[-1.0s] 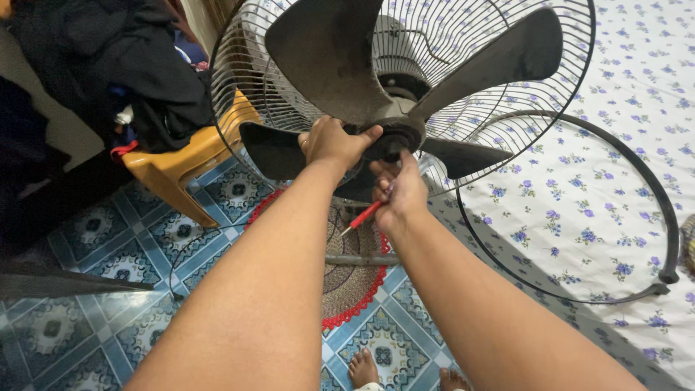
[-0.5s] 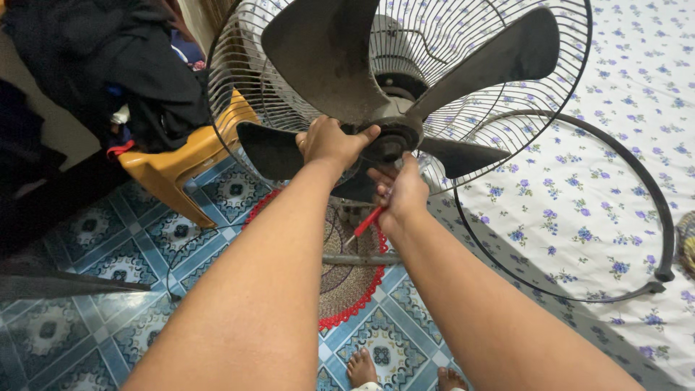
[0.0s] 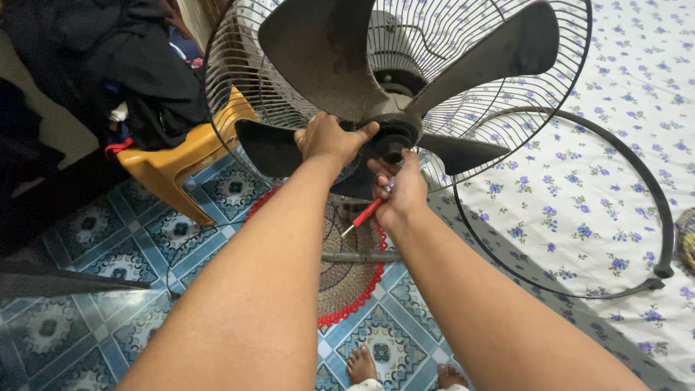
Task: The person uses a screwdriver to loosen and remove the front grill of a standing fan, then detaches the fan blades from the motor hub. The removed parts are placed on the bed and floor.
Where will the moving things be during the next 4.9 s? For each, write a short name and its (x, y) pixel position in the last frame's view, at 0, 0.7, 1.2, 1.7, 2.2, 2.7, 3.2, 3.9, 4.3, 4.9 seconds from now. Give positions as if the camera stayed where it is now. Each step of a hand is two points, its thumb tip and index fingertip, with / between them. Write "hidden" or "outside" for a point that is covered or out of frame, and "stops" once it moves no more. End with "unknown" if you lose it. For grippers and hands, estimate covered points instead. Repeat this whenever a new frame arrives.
red and clear screwdriver: (377, 203) (416, 209) (484, 212) (579, 226) (673, 241) (684, 244) (639, 246) (648, 241) (627, 186) (601, 182)
black round blade cap nut: (393, 146) (415, 155) (487, 148) (572, 169) (663, 187) (640, 210) (604, 223) (602, 220) (610, 221) hidden
black fan blade assembly: (388, 124) (392, 122) (389, 123) (389, 126) (382, 127) (363, 132) (333, 128) (342, 137) (349, 138) (364, 135)
left hand: (379, 128)/(344, 125) (379, 126)/(344, 121) (377, 123)/(343, 118) (377, 126)/(339, 124) (364, 128)/(331, 127) (343, 135)/(331, 134) (313, 137)/(310, 144) (331, 138)/(322, 137) (333, 141)/(313, 140) (354, 137)/(332, 135)
right hand: (406, 148)/(386, 159) (431, 158)/(418, 168) (501, 165)/(490, 161) (592, 180)/(586, 171) (687, 194)/(681, 196) (656, 207)/(664, 217) (612, 219)/(628, 229) (631, 214)/(654, 216) (643, 174)/(632, 178) (604, 190)/(586, 192)

